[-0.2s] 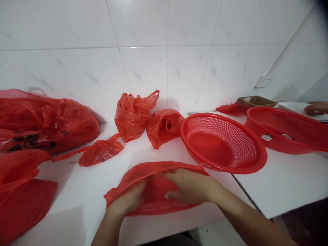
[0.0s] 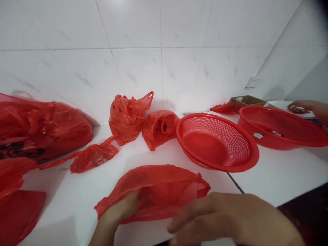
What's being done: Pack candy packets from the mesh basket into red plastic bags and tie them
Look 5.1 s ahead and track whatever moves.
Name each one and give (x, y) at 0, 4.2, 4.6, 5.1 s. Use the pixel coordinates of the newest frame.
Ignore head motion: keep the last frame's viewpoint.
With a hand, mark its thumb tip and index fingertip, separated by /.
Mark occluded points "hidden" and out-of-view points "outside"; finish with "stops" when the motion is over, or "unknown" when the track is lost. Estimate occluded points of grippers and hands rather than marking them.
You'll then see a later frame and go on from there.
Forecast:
red plastic bag: (156, 191) hidden hidden (162, 204)
dark red candy packets: hidden (226, 144) (218, 162) (179, 245)
right hand: outside/(173, 242) (230, 145)/(221, 134) unknown

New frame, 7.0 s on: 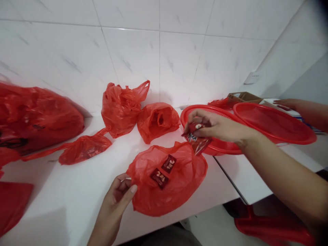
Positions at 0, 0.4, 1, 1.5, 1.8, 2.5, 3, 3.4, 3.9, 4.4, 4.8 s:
red plastic bag: (167, 178) (163, 186) (167, 185) (160, 185) (168, 193) (154, 178) (157, 173) (142, 179) (143, 159) (145, 177) (128, 161)
red and white candy packets: (196, 139) (164, 192) (164, 192) (164, 192) (164, 192) hidden hidden hidden hidden hidden hidden
left hand: (137, 184)/(131, 176) (134, 182)/(132, 180) (133, 184)/(132, 184) (126, 181)/(124, 183) (138, 194)/(138, 183) (128, 131)/(124, 131) (127, 162)/(132, 161) (109, 148)/(113, 147) (147, 136)/(149, 112) (143, 123)/(142, 135) (128, 149)/(134, 151)
right hand: (195, 135)/(190, 127) (175, 161)/(162, 147) (195, 137)/(194, 136) (177, 159)/(172, 145) (200, 161)/(189, 151) (190, 121)/(187, 116) (193, 120)/(189, 116) (193, 111)/(192, 107) (144, 106)/(142, 102) (152, 128)/(148, 124) (130, 127)/(122, 125)

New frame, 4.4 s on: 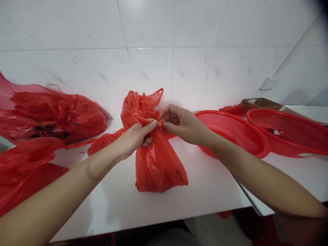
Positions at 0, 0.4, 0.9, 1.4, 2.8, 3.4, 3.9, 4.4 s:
red plastic bag: (159, 163) (148, 154) (147, 174) (150, 172) (156, 168) (156, 169) (154, 170) (151, 169)
left hand: (159, 121)/(158, 131) (147, 141)/(151, 142) (135, 148)/(141, 147) (130, 162)/(132, 158) (142, 167)/(148, 158) (146, 157)/(152, 151) (147, 158)/(151, 154) (133, 155)/(134, 159)
right hand: (166, 125)/(163, 122) (150, 123)/(144, 122) (148, 145)/(150, 152) (161, 152)/(163, 153) (167, 158)/(163, 156) (168, 159)/(165, 159) (166, 159)/(168, 160) (169, 152)/(175, 159)

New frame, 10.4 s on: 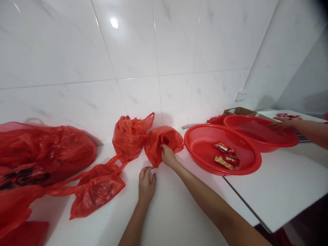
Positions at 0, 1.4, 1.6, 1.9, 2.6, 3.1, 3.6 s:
red bag holding spare bags: (163, 143) (166, 153) (167, 152) (161, 153) (167, 145) stops
red plastic bag: hidden hidden hidden hidden (158, 217) (174, 206) (179, 172)
left hand: (153, 174)/(154, 168) (160, 175)/(152, 165) (166, 178)/(155, 163) (143, 170)/(144, 160) (162, 152)/(160, 146) (172, 202)/(167, 185) (170, 190)/(160, 181)
right hand: (163, 151)/(158, 145) (166, 167)/(160, 163) (163, 170)/(153, 163) (171, 150)/(170, 151) (212, 225)/(211, 225) (189, 166)/(189, 163) (175, 185)/(173, 184)

